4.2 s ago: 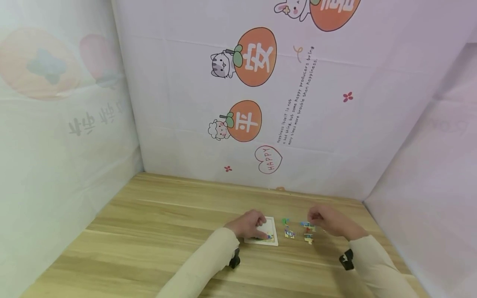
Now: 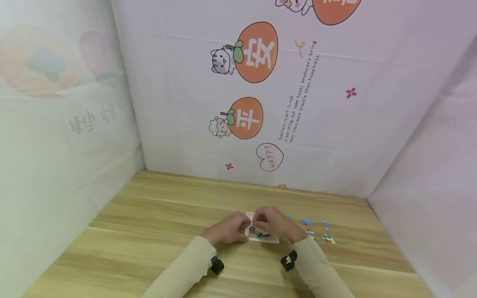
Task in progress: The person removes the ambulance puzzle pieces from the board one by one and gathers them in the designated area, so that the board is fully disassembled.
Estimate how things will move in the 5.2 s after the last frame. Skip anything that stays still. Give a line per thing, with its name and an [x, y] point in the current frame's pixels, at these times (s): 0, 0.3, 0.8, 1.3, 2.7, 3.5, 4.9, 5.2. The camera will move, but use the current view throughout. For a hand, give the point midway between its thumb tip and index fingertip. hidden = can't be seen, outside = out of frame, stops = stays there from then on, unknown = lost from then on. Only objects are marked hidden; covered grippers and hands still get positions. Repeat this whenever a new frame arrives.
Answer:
yellow puzzle piece with blue stripe: [254, 230] [262, 227] [286, 235] [294, 244] stops
yellow and blue puzzle edge piece: [262, 235] [262, 235] [262, 235] [262, 235] [262, 235] [261, 235] [298, 237] [310, 245]
right hand: [259, 225] [267, 221] [290, 228] [299, 237] [277, 227] [269, 234] [307, 236] [318, 244]

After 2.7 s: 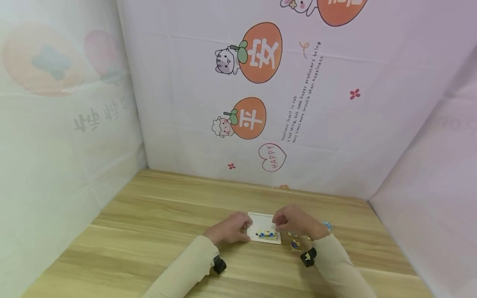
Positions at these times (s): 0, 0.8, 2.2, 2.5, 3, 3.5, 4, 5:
yellow and blue puzzle edge piece: [262, 234] [263, 235] [300, 238] [312, 246] stops
right hand: [279, 228] [272, 234] [310, 236] [321, 245] [320, 246] [314, 240] [286, 233] [275, 236]

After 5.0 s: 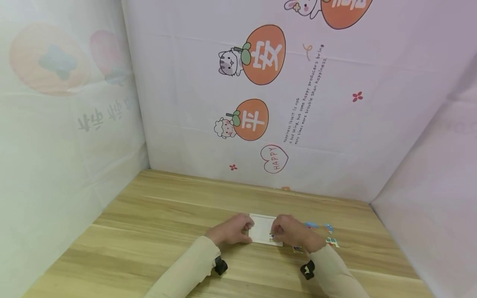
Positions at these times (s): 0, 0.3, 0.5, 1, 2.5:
puzzle corner piece with blue wheel: [274, 237] [273, 237] [274, 236] [276, 236] [336, 253]
right hand: [276, 238] [277, 238] [277, 238] [282, 231] [339, 249]

